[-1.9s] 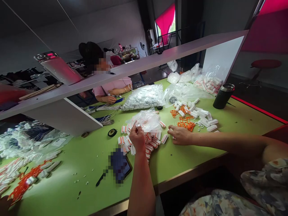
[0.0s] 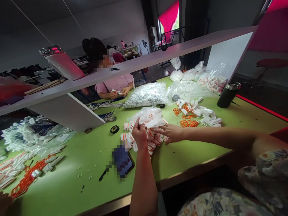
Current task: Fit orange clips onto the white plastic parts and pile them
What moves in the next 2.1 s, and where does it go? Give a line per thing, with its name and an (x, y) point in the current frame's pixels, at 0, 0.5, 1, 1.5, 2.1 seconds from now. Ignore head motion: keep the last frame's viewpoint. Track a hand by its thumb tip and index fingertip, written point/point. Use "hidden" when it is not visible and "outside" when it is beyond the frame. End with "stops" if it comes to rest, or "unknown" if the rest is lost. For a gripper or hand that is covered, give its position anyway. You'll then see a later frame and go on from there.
right hand: (167, 144)/(154, 131) (165, 139)/(160, 131) (152, 122)/(158, 127) (165, 138)/(160, 133) (184, 154)/(178, 149)

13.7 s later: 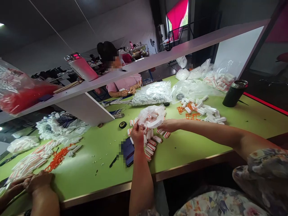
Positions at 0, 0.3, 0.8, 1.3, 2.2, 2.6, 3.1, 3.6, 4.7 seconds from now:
right hand: (165, 131)/(159, 131) (165, 135)/(160, 133) (145, 119)/(149, 120) (172, 141)/(166, 138) (159, 133)/(159, 135) (149, 108)/(149, 110) (153, 150)/(147, 147) (163, 148)/(155, 143) (154, 126)/(155, 126)

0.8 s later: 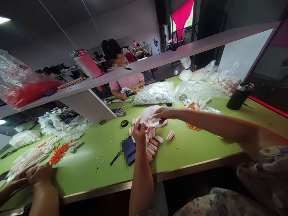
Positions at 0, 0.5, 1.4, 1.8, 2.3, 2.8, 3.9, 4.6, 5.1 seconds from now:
handful of white parts with orange clips: hidden hidden hidden hidden hidden hidden hidden (154, 132) (161, 138)
right hand: (148, 118)/(152, 120) (173, 141)/(168, 138) (161, 133)/(161, 135) (152, 108)/(152, 109) (155, 150)/(149, 146) (164, 148)/(156, 143) (156, 125)/(157, 126) (155, 138)/(155, 134) (162, 143)/(160, 136)

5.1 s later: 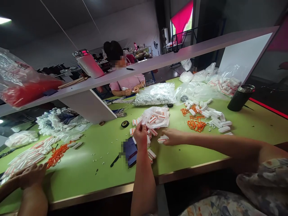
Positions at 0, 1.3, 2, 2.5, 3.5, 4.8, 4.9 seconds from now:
handful of white parts with orange clips: hidden hidden hidden hidden (156, 143) (157, 151) (159, 152)
right hand: (164, 144)/(161, 137) (158, 147)/(156, 148) (164, 153)/(164, 151) (152, 113)/(152, 112) (158, 145)/(155, 146) (160, 159)/(153, 161) (164, 160)/(157, 163)

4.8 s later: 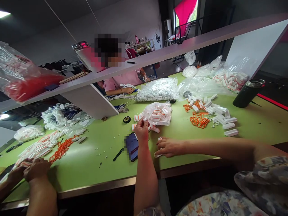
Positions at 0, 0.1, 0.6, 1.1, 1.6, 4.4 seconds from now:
right hand: (162, 155)/(155, 156) (166, 155)/(159, 158) (159, 122)/(154, 121) (153, 131)/(147, 129) (163, 138)/(157, 134) (152, 127)/(147, 126)

